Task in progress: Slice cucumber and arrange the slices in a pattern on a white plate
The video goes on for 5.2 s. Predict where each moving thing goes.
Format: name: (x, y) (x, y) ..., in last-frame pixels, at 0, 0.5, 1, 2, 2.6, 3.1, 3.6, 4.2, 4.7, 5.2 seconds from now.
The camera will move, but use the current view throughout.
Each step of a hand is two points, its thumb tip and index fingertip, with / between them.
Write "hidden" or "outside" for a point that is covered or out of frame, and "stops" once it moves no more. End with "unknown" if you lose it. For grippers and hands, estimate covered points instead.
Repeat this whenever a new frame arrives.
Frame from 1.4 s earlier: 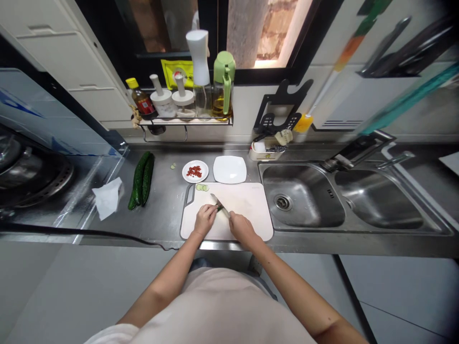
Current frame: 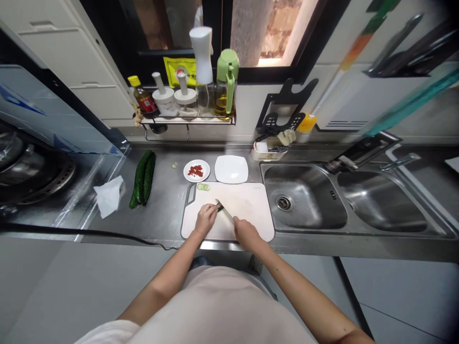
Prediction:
kitchen knife with black handle: (230, 218) (224, 210) (227, 214) (226, 215) (226, 214) (225, 212) (225, 212) (225, 213) (221, 207) (229, 218)
right hand: (238, 227)/(234, 224) (232, 217)/(228, 215) (236, 222)/(232, 220) (237, 224)/(231, 221) (235, 222)/(230, 219) (234, 221)/(229, 218) (234, 221)/(228, 218) (234, 222)/(229, 219) (230, 218)/(225, 214) (239, 228)/(234, 225)

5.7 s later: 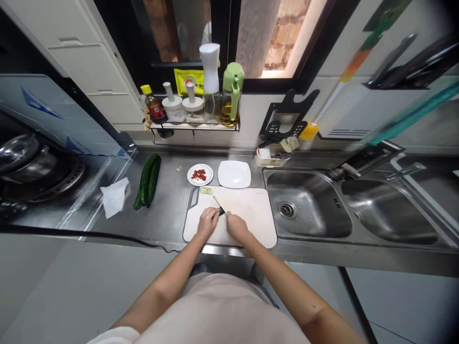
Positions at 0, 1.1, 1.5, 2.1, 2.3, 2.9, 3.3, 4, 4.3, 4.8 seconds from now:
kitchen knife with black handle: (224, 211) (233, 222) (233, 217) (240, 217) (239, 217) (241, 219) (248, 217) stops
thin cucumber slice: hidden hidden hidden (228, 207) (228, 209) (230, 210) (216, 201) (215, 192) stops
left hand: (218, 213)/(222, 211) (218, 212)/(221, 209) (215, 210)/(217, 207) (222, 206)/(222, 201) (226, 208)/(225, 204) (227, 209)/(228, 209) (213, 201)/(212, 199) (210, 191)/(211, 187) (215, 198)/(215, 196) (216, 200)/(217, 196)
right hand: (233, 222)/(228, 218) (239, 231)/(237, 229) (240, 226)/(238, 225) (245, 221)/(240, 214) (246, 222)/(241, 215) (248, 223)/(243, 217) (257, 223)/(252, 216) stops

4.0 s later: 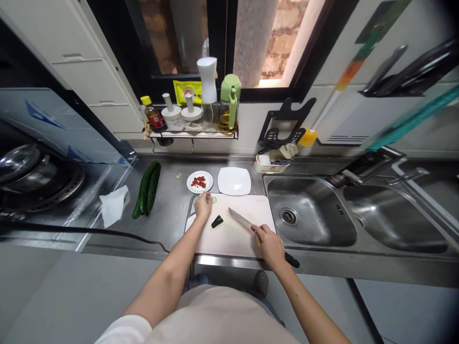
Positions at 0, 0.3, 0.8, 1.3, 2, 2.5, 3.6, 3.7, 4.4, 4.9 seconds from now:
kitchen knife with black handle: (248, 225) (248, 224) (247, 224) (249, 225) (245, 222) (235, 224) (228, 224) stops
left hand: (209, 198)/(210, 195) (214, 206)/(215, 204) (215, 208)/(216, 204) (214, 208)/(215, 203) (214, 218)/(215, 216) (217, 221)/(220, 216) stops
right hand: (257, 234)/(253, 228) (258, 235)/(253, 228) (257, 233)/(251, 226) (256, 233)/(251, 225) (249, 229)/(247, 229) (238, 229)/(238, 232) (235, 232)/(233, 230) stops

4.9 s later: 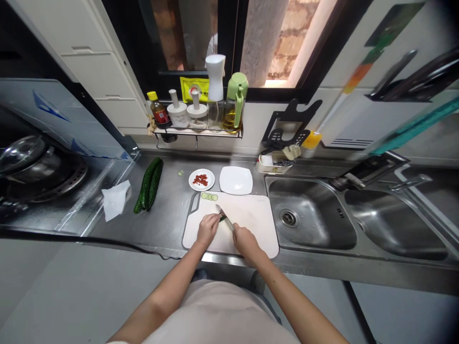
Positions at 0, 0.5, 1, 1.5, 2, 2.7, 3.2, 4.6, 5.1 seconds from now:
kitchen knife with black handle: (229, 224) (226, 219) (224, 217) (229, 227) (226, 221) (228, 225) (225, 221) (227, 224) (223, 217)
right hand: (236, 232)/(234, 231) (234, 228)/(230, 225) (232, 226)/(228, 222) (240, 238)/(234, 234) (234, 229)/(229, 227) (238, 236)/(233, 232) (233, 230)/(228, 226) (235, 233)/(230, 230) (231, 228)/(226, 223)

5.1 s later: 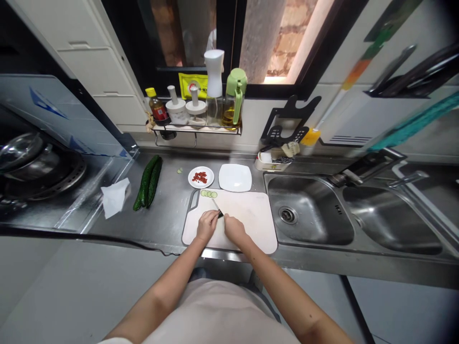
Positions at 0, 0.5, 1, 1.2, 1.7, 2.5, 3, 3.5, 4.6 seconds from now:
kitchen knife with black handle: (222, 214) (228, 223) (223, 215) (222, 214) (227, 222) (235, 234) (238, 229) (242, 223) (247, 225)
thin cucumber slice: hidden hidden hidden hidden hidden hidden hidden (230, 214) (215, 204)
left hand: (217, 215)/(221, 212) (217, 215)/(221, 212) (217, 215)/(221, 212) (217, 215)/(221, 212) (217, 215)/(220, 212) (216, 215)/(220, 212) (216, 215)/(219, 211) (210, 209)/(212, 204) (214, 202)/(212, 202)
right hand: (230, 224)/(226, 220) (237, 234)/(232, 230) (230, 226)/(226, 221) (230, 223)/(225, 219) (236, 233)/(231, 229) (245, 247)/(241, 243) (246, 240)/(244, 239) (253, 230)/(246, 222) (257, 231)/(251, 222)

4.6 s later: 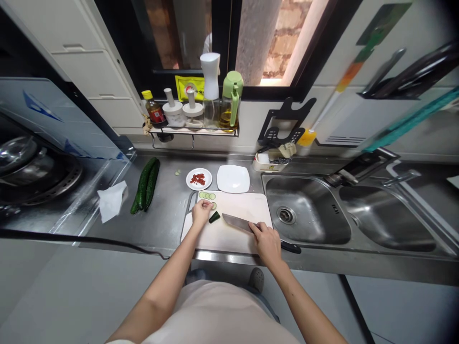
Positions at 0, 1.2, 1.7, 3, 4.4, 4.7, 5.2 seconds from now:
kitchen knife with black handle: (245, 226) (245, 225) (246, 220) (226, 218) (223, 217) (226, 222) (222, 217)
left hand: (212, 203)/(211, 204) (211, 204)/(217, 199) (210, 212)/(212, 210) (215, 217)/(219, 213) stops
right hand: (256, 232)/(249, 223) (255, 233)/(249, 225) (252, 228)/(249, 228) (231, 227)/(230, 226) (229, 224)/(226, 223) (233, 230)/(230, 230) (229, 225)/(225, 223)

